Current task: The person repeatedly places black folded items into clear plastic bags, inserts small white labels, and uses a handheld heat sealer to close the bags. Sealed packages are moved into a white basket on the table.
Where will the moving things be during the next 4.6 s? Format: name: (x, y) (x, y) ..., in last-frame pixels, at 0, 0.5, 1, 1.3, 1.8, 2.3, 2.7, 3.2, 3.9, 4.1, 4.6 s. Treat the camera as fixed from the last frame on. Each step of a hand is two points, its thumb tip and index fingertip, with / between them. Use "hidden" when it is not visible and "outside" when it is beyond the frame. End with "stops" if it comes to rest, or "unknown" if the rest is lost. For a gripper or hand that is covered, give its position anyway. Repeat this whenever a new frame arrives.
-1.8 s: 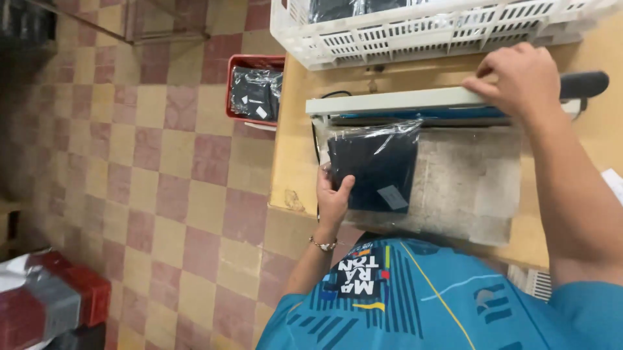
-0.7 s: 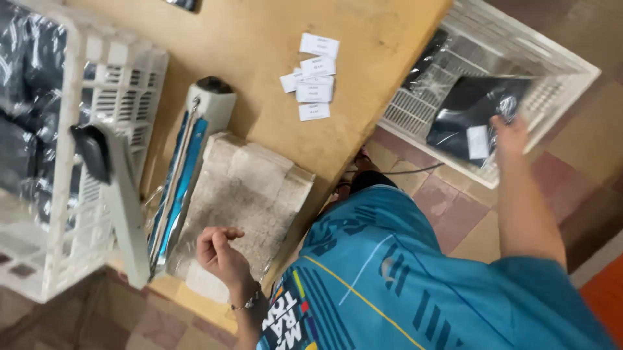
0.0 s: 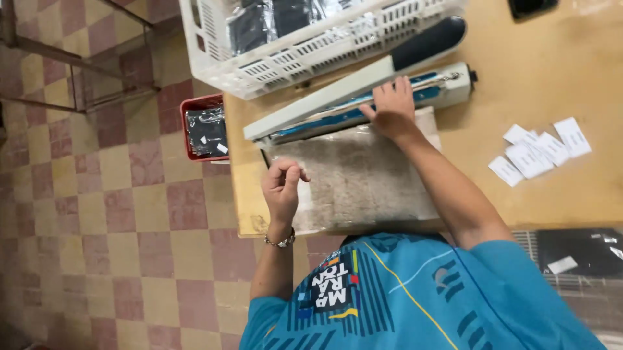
black folded item in clear bag: hidden hidden outside outside outside (289, 49) (374, 215) (359, 201) (345, 204) (345, 204) (338, 210)
small white label: (505, 171) (505, 171) (505, 171) (505, 171) (505, 171) (505, 171) (505, 171) (500, 166) (356, 136) (340, 162) (338, 169)
left hand: (295, 163)/(299, 167) (230, 125)/(235, 134) outside outside outside (203, 32)/(202, 39) (341, 208)/(335, 210) (328, 151)/(325, 150) (326, 163)/(330, 163) (328, 164)/(330, 161) (330, 173)/(329, 173)
right hand: (362, 107)/(377, 92) (411, 113)/(411, 104) (500, 81)/(516, 56) (558, 91)/(571, 74) (563, 99)/(564, 96) (561, 129)/(591, 132) (578, 142)/(580, 139) (496, 164)/(501, 152) (370, 120)/(376, 119) (343, 156)/(340, 153) (335, 174)/(339, 181)

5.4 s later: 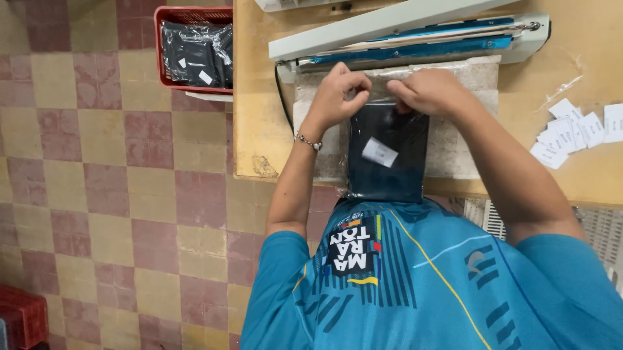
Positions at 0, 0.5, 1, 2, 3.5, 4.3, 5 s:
black folded item in clear bag: (387, 151) (390, 153) (404, 163) (393, 120) (402, 103) (405, 96) (407, 94)
heat sealer with black-handled lever: (404, 21) (404, 21) (404, 21) (404, 21) (404, 21) (404, 21) (425, 21)
small white label: (380, 153) (375, 170) (388, 185) (381, 127) hidden hidden hidden
left hand: (365, 93)/(366, 94) (340, 110)/(332, 114) (332, 133)/(328, 126) (342, 64)/(338, 65) (431, 89)/(413, 47) (434, 89)/(409, 43) (432, 83)/(407, 42)
right hand: (387, 85)/(404, 113) (449, 107)/(453, 110) (474, 139)/(475, 133) (437, 54)/(437, 53) (448, 37)/(453, 42) (455, 27)/(459, 36) outside

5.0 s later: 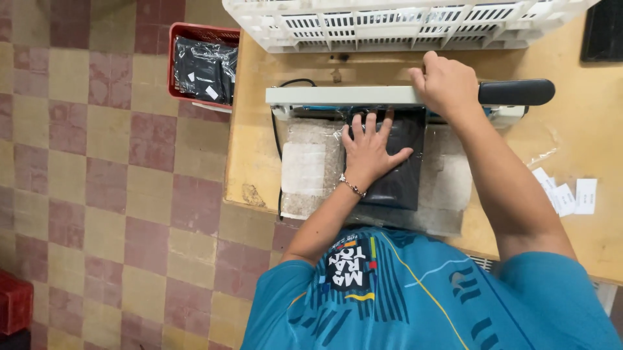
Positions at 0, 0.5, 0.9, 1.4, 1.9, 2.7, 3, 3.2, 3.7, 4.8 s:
black folded item in clear bag: (387, 158) (386, 159) (386, 159) (384, 161) (380, 162) (371, 160) stops
heat sealer with black-handled lever: (409, 95) (401, 98) (401, 98) (403, 97) (404, 99) (397, 101) (403, 100) stops
small white label: hidden hidden (376, 161) (371, 166) (365, 166) (356, 165) (358, 165) (360, 165) (360, 164) (355, 161)
left hand: (411, 152)/(390, 113) (410, 151)/(390, 116) (395, 160)/(366, 121) (337, 152)/(335, 157) (341, 149)/(337, 160) (360, 151)/(359, 151) (367, 151)/(360, 151) (369, 153)/(360, 148) (363, 152)/(359, 143) (357, 149)/(349, 139)
right hand: (415, 69)/(433, 74) (409, 78)/(428, 74) (398, 92)/(424, 80) (398, 94)/(422, 83) (396, 91)/(419, 86) (392, 90)/(416, 86) (393, 91)/(414, 79) (394, 90)/(416, 77) (396, 90)/(416, 78) (395, 91)/(410, 77)

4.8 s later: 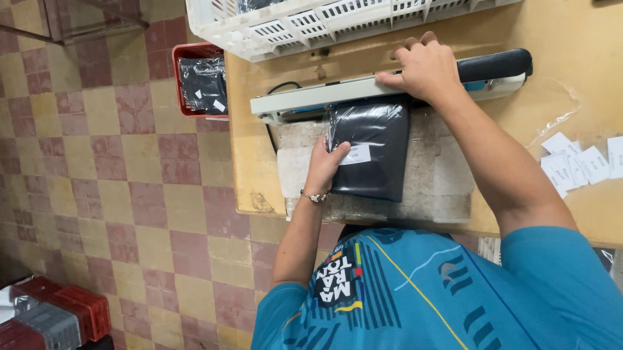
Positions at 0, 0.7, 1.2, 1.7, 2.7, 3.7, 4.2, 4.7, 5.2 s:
black folded item in clear bag: (369, 151) (322, 165) (377, 168) (473, 200) (581, 302) stops
black folded item in clear bag: hidden hidden hidden hidden hidden outside outside outside (382, 167)
heat sealer with black-handled lever: (391, 85) (394, 83) (376, 71) stops
small white label: (355, 154) (316, 179) (367, 193) (440, 211) (559, 287) stops
left hand: (348, 144)/(340, 134) (302, 175)/(288, 157) (352, 205)/(329, 178) (380, 131)/(390, 143) (499, 224)/(471, 213) outside outside outside (349, 158)/(324, 123)
right hand: (378, 77)/(394, 58) (377, 77)/(399, 56) (402, 209)/(409, 146) (514, 225)/(525, 215) outside (536, 154)/(539, 153) (524, 168)/(528, 165) (527, 180)/(532, 172) (400, 148)/(436, 105)

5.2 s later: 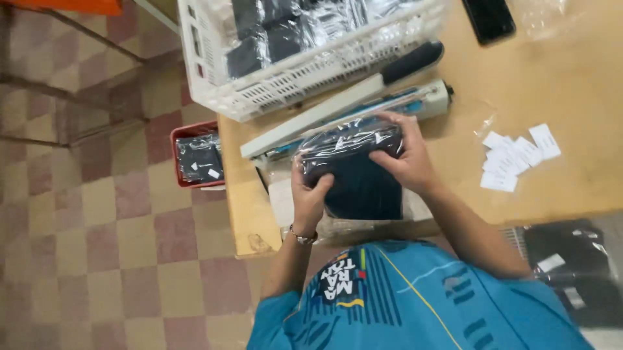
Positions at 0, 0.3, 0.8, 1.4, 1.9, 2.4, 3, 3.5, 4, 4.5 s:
black folded item in clear bag: (356, 167) (372, 214) (367, 206) (375, 205) (371, 206) (364, 208) (358, 208) (352, 210) (360, 208) (356, 205)
small white label: (498, 181) (498, 181) (498, 181) (495, 187) (495, 187) (409, 163) (340, 151) (336, 174) (354, 206) (355, 202)
left hand: (332, 174)/(308, 150) (335, 172)/(336, 174) (317, 163)/(320, 167) (335, 172)/(330, 168) (336, 175)/(331, 172) (344, 174)/(334, 158) (324, 169)/(322, 166) (330, 170)/(335, 170) (330, 169)/(324, 167) (309, 166)/(307, 165)
right hand: (368, 153)/(386, 117) (436, 162)/(444, 151) (549, 160)/(545, 158) (496, 192)/(504, 183) (500, 191)/(508, 186) (426, 154)/(418, 139) (356, 140)/(345, 134) (354, 160)/(352, 162) (372, 153)/(385, 154) (383, 95)/(388, 94)

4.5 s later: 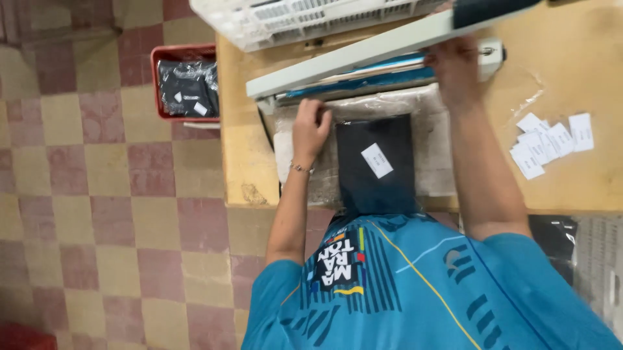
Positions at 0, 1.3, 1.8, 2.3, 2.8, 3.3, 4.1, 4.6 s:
black folded item in clear bag: (376, 164) (373, 165) (375, 167) (372, 165) (373, 165) (374, 165) (370, 159) (373, 142)
small white label: (377, 160) (373, 161) (373, 161) (370, 162) (372, 162) (375, 158) (372, 153) (374, 137)
thin clear plastic strip: hidden (407, 63) (350, 130) hidden hidden hidden hidden hidden
left hand: (327, 112)/(325, 110) (324, 118)/(319, 113) (322, 120)/(319, 117) (327, 117)/(320, 115) (321, 118)/(319, 119) (327, 123)/(325, 121) (322, 109)/(318, 110) (321, 99)/(315, 103)
right hand: (432, 37)/(439, 37) (402, 52)/(408, 54) (360, 136)/(362, 139) (566, 72)/(553, 67) (578, 42)/(604, 27) (403, 107)/(408, 102) (416, 93)/(414, 87) (418, 74)/(420, 72)

